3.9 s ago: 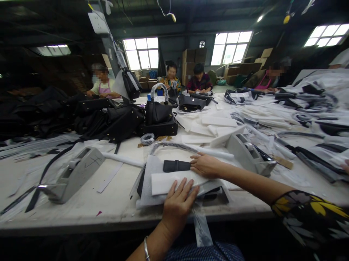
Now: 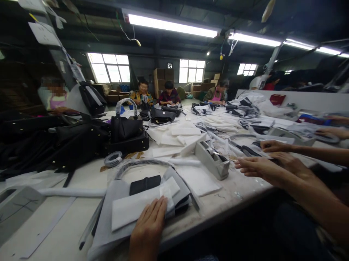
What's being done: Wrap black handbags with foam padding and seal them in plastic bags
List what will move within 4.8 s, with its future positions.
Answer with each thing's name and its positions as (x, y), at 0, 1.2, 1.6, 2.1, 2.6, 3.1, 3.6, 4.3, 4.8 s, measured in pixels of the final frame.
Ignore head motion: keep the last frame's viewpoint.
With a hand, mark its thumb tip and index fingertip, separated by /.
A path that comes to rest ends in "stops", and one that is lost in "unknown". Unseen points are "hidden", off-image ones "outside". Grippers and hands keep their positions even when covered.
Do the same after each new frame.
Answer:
black handbag wrapped in white foam: (145, 201) (143, 202) (143, 201) (143, 201) (143, 201) (145, 200) (147, 201) (147, 193) (149, 189)
translucent wrapping strip: (168, 202) (167, 198) (164, 196) (166, 196) (164, 196) (164, 197) (166, 197) (167, 189) (168, 182)
left hand: (157, 216)/(166, 200) (157, 217)/(166, 200) (159, 214)/(165, 200) (160, 211)/(166, 204) (161, 210)/(166, 203) (160, 212)/(167, 204) (160, 211)/(166, 202) (128, 225)/(139, 203) (124, 223)/(134, 204)
right hand: (236, 160)/(236, 164) (213, 187)/(209, 187) (168, 192)/(173, 189) (165, 192)/(166, 187) (164, 185)/(165, 176) (161, 178)/(158, 173) (159, 176)/(156, 178) (179, 197)/(164, 188) (160, 217)/(165, 213)

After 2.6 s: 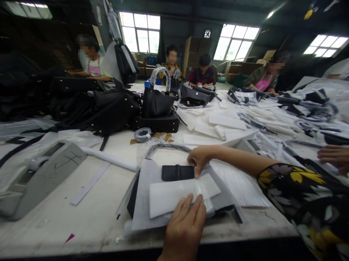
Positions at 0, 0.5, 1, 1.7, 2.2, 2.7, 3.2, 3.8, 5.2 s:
black handbag wrapped in white foam: (177, 192) (180, 192) (179, 191) (182, 186) (185, 182) (181, 174) (182, 171) (182, 175) (180, 176)
translucent wrapping strip: (204, 197) (205, 199) (205, 197) (204, 187) (208, 181) (202, 169) (203, 169) (204, 172) (204, 173)
left hand: (201, 214)/(205, 205) (201, 215)/(205, 206) (197, 211)/(204, 203) (161, 213)/(176, 197) (157, 209)/(169, 194) (156, 209)/(163, 190) (163, 201)/(167, 184) (160, 202)/(167, 186) (159, 202)/(165, 186)
right hand: (198, 179)/(196, 168) (196, 170)/(191, 163) (192, 167)/(187, 167) (217, 199)/(201, 186) (201, 222)/(204, 217) (179, 212)/(178, 186) (195, 212)/(186, 197) (253, 188)/(248, 186) (260, 190)/(255, 190)

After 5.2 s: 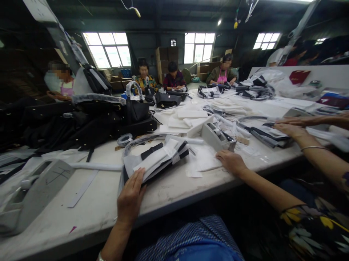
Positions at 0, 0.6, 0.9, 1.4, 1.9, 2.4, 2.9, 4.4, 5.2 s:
black handbag wrapped in white foam: (156, 159) (154, 157) (154, 156) (149, 152) (149, 150) (148, 149) (155, 152) (167, 174) (169, 174)
translucent wrapping strip: (173, 153) (171, 150) (170, 148) (158, 142) (159, 141) (158, 140) (171, 140) (187, 168) (187, 169)
translucent wrapping strip: hidden hidden (178, 226) (176, 214) (176, 214) (176, 214) (176, 214) (146, 150) (159, 192)
left hand: (143, 183)/(144, 168) (143, 181)/(141, 167) (142, 180)/(140, 166) (135, 178)/(126, 167) (136, 177)/(128, 166) (135, 176)/(127, 164) (142, 173)/(140, 160) (154, 202)/(161, 190) (157, 202)/(158, 191)
right hand: (218, 157)/(217, 158) (207, 171)/(205, 172) (187, 199)/(183, 193) (184, 145)/(180, 141) (180, 174)/(182, 158) (157, 192)/(147, 177) (162, 201)/(155, 189) (138, 140)/(140, 139) (161, 200)/(152, 200)

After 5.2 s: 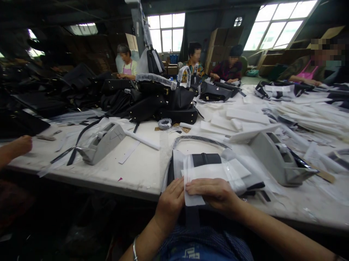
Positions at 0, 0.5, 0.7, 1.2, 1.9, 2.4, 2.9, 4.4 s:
translucent wrapping strip: (190, 185) (192, 195) (193, 197) (193, 193) (191, 198) (192, 201) (189, 208) (189, 179)
right hand: (198, 197)/(189, 192) (200, 204)/(190, 203) (201, 205)/(193, 201) (184, 161)/(183, 163) (198, 193)/(190, 179) (205, 200)/(194, 192) (197, 218)/(189, 216) (190, 172)/(190, 175)

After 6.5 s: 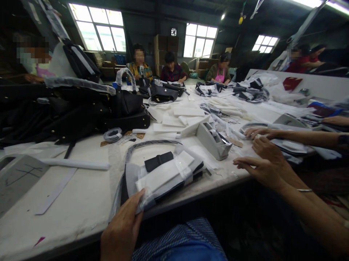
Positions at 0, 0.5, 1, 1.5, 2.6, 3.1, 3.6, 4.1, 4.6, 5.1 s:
black handbag wrapped in white foam: (162, 174) (158, 176) (155, 178) (155, 177) (165, 176) (164, 178) (142, 178) (117, 192) (105, 171) (127, 168)
translucent wrapping strip: (184, 170) (179, 171) (171, 172) (173, 172) (186, 175) (186, 178) hidden hidden hidden hidden
left hand: (137, 209)/(142, 192) (134, 210)/(142, 192) (135, 208)/(142, 193) (139, 207)/(145, 194) (136, 210)/(145, 198) (133, 219)/(146, 202) (127, 210)/(96, 209) (99, 229)/(95, 189) (120, 132)/(117, 130) (121, 134)/(118, 132)
right hand: (239, 164)/(236, 162) (163, 198)/(164, 201) (146, 189)/(147, 184) (141, 187)/(144, 174) (141, 185)/(135, 166) (132, 167)/(139, 168) (115, 188)/(119, 176) (110, 191)/(103, 148) (105, 205)/(97, 167) (110, 179)/(116, 147)

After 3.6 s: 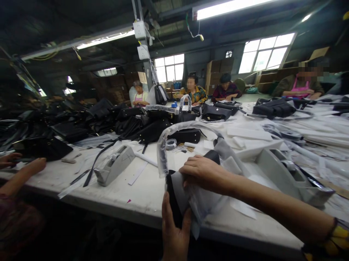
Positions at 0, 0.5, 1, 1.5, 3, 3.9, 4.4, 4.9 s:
black handbag wrapped in white foam: (199, 185) (194, 183) (187, 167) (197, 170) (207, 175) stops
coiled strap in plastic wrap: (171, 144) (171, 144) (173, 142) (172, 144) (193, 141) (189, 152) (190, 156) (195, 154)
left hand: (182, 208)/(165, 194) (173, 207)/(171, 178) (178, 142)/(176, 140) (178, 144)/(176, 142) (204, 138)/(202, 146) (200, 130)/(196, 155) (201, 137)/(199, 159) (200, 135)/(202, 150)
right hand: (181, 184)/(182, 176) (194, 180)/(183, 151) (193, 187)/(179, 163) (189, 173)/(188, 153) (192, 175)/(194, 147) (189, 177)/(188, 149) (188, 179)/(189, 149) (188, 181)/(186, 153)

